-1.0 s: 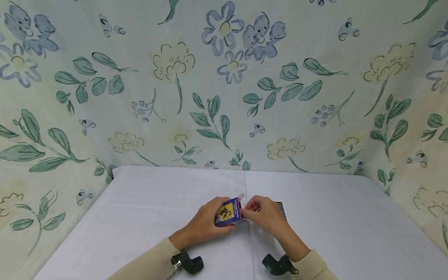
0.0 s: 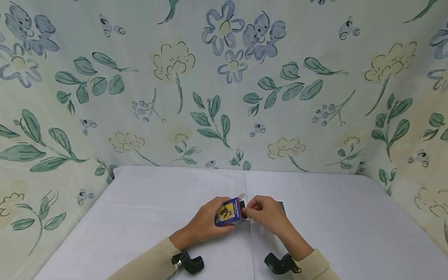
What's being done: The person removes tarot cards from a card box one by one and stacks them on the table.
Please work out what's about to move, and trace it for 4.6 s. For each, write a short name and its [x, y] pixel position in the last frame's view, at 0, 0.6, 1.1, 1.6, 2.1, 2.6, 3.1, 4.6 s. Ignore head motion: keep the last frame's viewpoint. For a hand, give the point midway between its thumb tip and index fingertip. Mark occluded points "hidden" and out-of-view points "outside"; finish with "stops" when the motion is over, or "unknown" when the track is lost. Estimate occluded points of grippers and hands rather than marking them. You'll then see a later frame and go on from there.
black tarot card with yellow, blue and red bands: [243, 208] [244, 209] [246, 209] [248, 209] [250, 208] [252, 208] [253, 207] [259, 203]
right hand: [249, 211] [251, 209] [254, 209] [257, 209] [261, 207] [264, 206] [268, 204] [276, 197]

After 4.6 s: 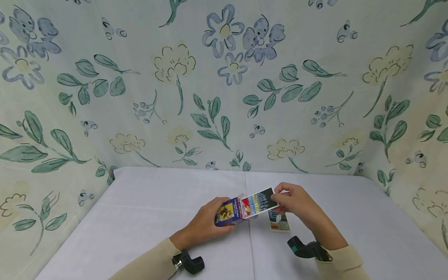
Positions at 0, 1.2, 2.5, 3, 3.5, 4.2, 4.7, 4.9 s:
black tarot card with yellow, blue and red bands: [259, 203] [271, 193] [277, 190] [279, 189] [279, 195] [281, 201] [282, 203] [281, 205]
right hand: [276, 197] [289, 188] [293, 188] [291, 189] [290, 192] [291, 193] [293, 198] [293, 199]

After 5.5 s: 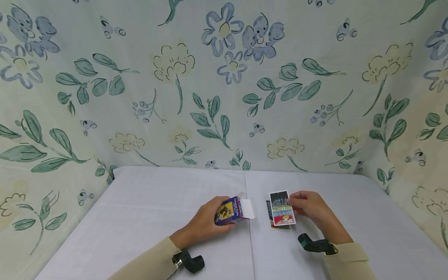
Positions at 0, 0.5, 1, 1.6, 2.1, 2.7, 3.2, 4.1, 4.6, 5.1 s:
right hand: [292, 200] [292, 203] [290, 205] [290, 207] [289, 209] [289, 211] [289, 211] [291, 204] [290, 203] [280, 199]

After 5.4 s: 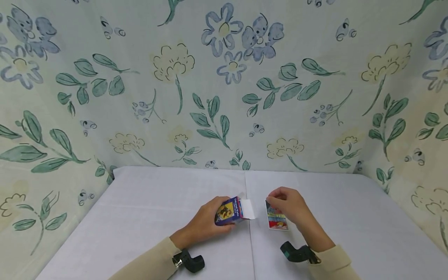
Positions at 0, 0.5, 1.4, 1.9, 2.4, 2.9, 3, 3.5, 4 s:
right hand: [272, 198] [265, 200] [254, 207] stops

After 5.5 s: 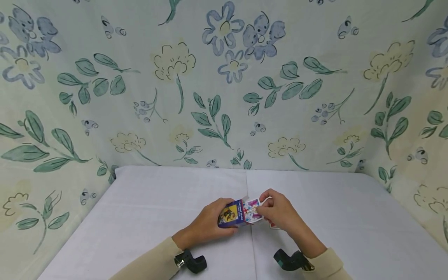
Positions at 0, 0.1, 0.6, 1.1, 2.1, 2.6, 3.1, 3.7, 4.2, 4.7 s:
white tarot card with angel and red cross: [252, 211] [252, 211] [254, 210] [255, 210] [258, 209] [259, 208] [260, 208] [262, 207] [264, 206] [266, 205]
right hand: [261, 206] [262, 206] [265, 204] [267, 203] [272, 201] [274, 201] [277, 200] [279, 198] [282, 197] [284, 196]

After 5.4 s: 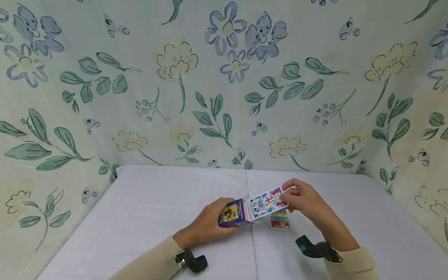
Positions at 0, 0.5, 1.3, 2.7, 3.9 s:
white tarot card with angel and red cross: [268, 202] [270, 201] [273, 190] [281, 188] [280, 192]
right hand: [284, 193] [287, 191] [293, 182] [297, 183] [295, 186]

